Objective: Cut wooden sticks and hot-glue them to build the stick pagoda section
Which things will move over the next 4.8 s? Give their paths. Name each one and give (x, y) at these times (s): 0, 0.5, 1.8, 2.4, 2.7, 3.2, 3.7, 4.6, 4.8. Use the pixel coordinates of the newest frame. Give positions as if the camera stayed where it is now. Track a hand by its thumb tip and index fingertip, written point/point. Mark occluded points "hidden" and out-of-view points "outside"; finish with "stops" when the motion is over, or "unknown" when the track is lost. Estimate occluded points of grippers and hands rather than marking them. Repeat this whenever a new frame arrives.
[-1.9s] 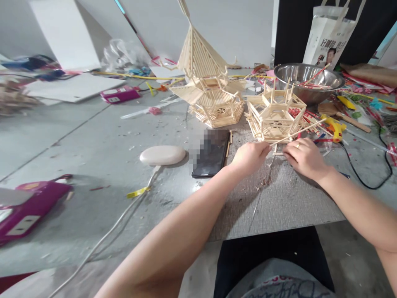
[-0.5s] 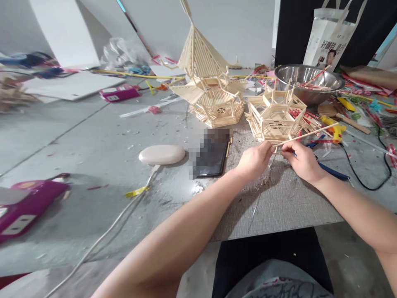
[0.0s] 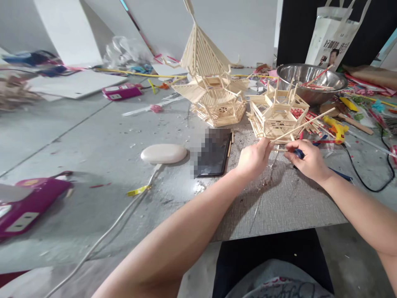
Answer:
long wooden stick: (301, 126) (304, 134) (300, 124) (329, 149) (326, 155) stops
short wooden stick piece: (282, 149) (282, 149) (282, 149) (303, 122) (297, 118) stops
left hand: (271, 144)/(267, 149) (276, 149)/(268, 153) (270, 144)/(264, 149) (281, 155)/(275, 158) (283, 159)/(278, 162) stops
right hand: (286, 153)/(286, 150) (284, 154)/(284, 157) (287, 152)/(285, 149) (307, 127)/(304, 129) (303, 120)/(303, 125) (301, 120)/(300, 125) (299, 121)/(299, 126) stops

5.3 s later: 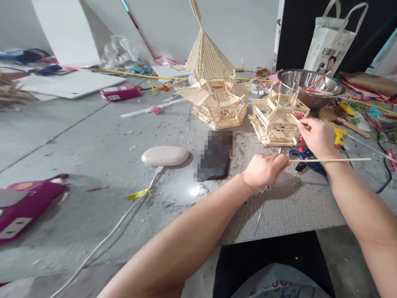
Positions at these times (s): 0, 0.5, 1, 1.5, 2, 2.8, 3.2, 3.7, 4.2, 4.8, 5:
long wooden stick: (328, 160) (327, 160) (327, 161) (327, 160) (326, 159) (301, 112) (307, 120) (302, 124) (304, 118) (297, 120) (297, 120)
short wooden stick piece: (297, 120) (297, 120) (297, 119) (297, 119) (297, 119) (287, 142) (287, 146) (283, 154) (284, 149) stops
left hand: (288, 163)/(282, 166) (288, 163)/(282, 166) (288, 164)/(282, 166) (288, 163)/(281, 166) (288, 163)/(282, 166) (274, 139)/(277, 149) (284, 150)/(285, 160) (283, 151)/(289, 160) (285, 155)/(286, 162) (287, 157)/(291, 164) (288, 156)/(292, 163)
right hand: (300, 124)/(298, 123) (300, 125)/(299, 125) (300, 123)/(296, 119) (303, 126)/(297, 120) (302, 124)/(297, 119) (292, 135)/(290, 137) (287, 144)/(286, 145) (285, 144)/(286, 147) (285, 145)/(285, 147) (283, 148)/(282, 152) (283, 148)/(283, 154)

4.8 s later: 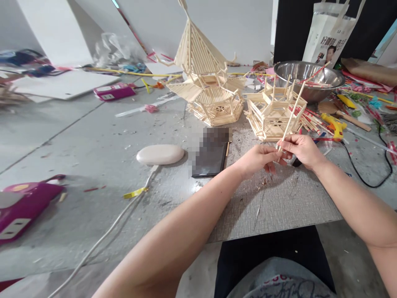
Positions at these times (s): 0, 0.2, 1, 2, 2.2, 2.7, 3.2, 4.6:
long wooden stick: (293, 113) (293, 113) (274, 108) (283, 114) (281, 111) (270, 92) (271, 91) (304, 104)
blue cutting pliers: (304, 159) (304, 159) (304, 159) (310, 157) (308, 154) (316, 139) (324, 119) (296, 141)
left hand: (283, 153)/(287, 160) (284, 151)/(288, 159) (284, 149)/(282, 154) (269, 148)/(267, 154) (267, 145)/(263, 151) (270, 140)/(267, 148) (277, 144)/(278, 149) (279, 150)/(276, 159)
right hand: (278, 143)/(278, 148) (278, 144)/(279, 150) (272, 162)/(269, 136) (312, 164)/(312, 157) (311, 159)/(308, 156) (322, 152)/(314, 143) (321, 131)/(316, 128) (294, 148)/(295, 141)

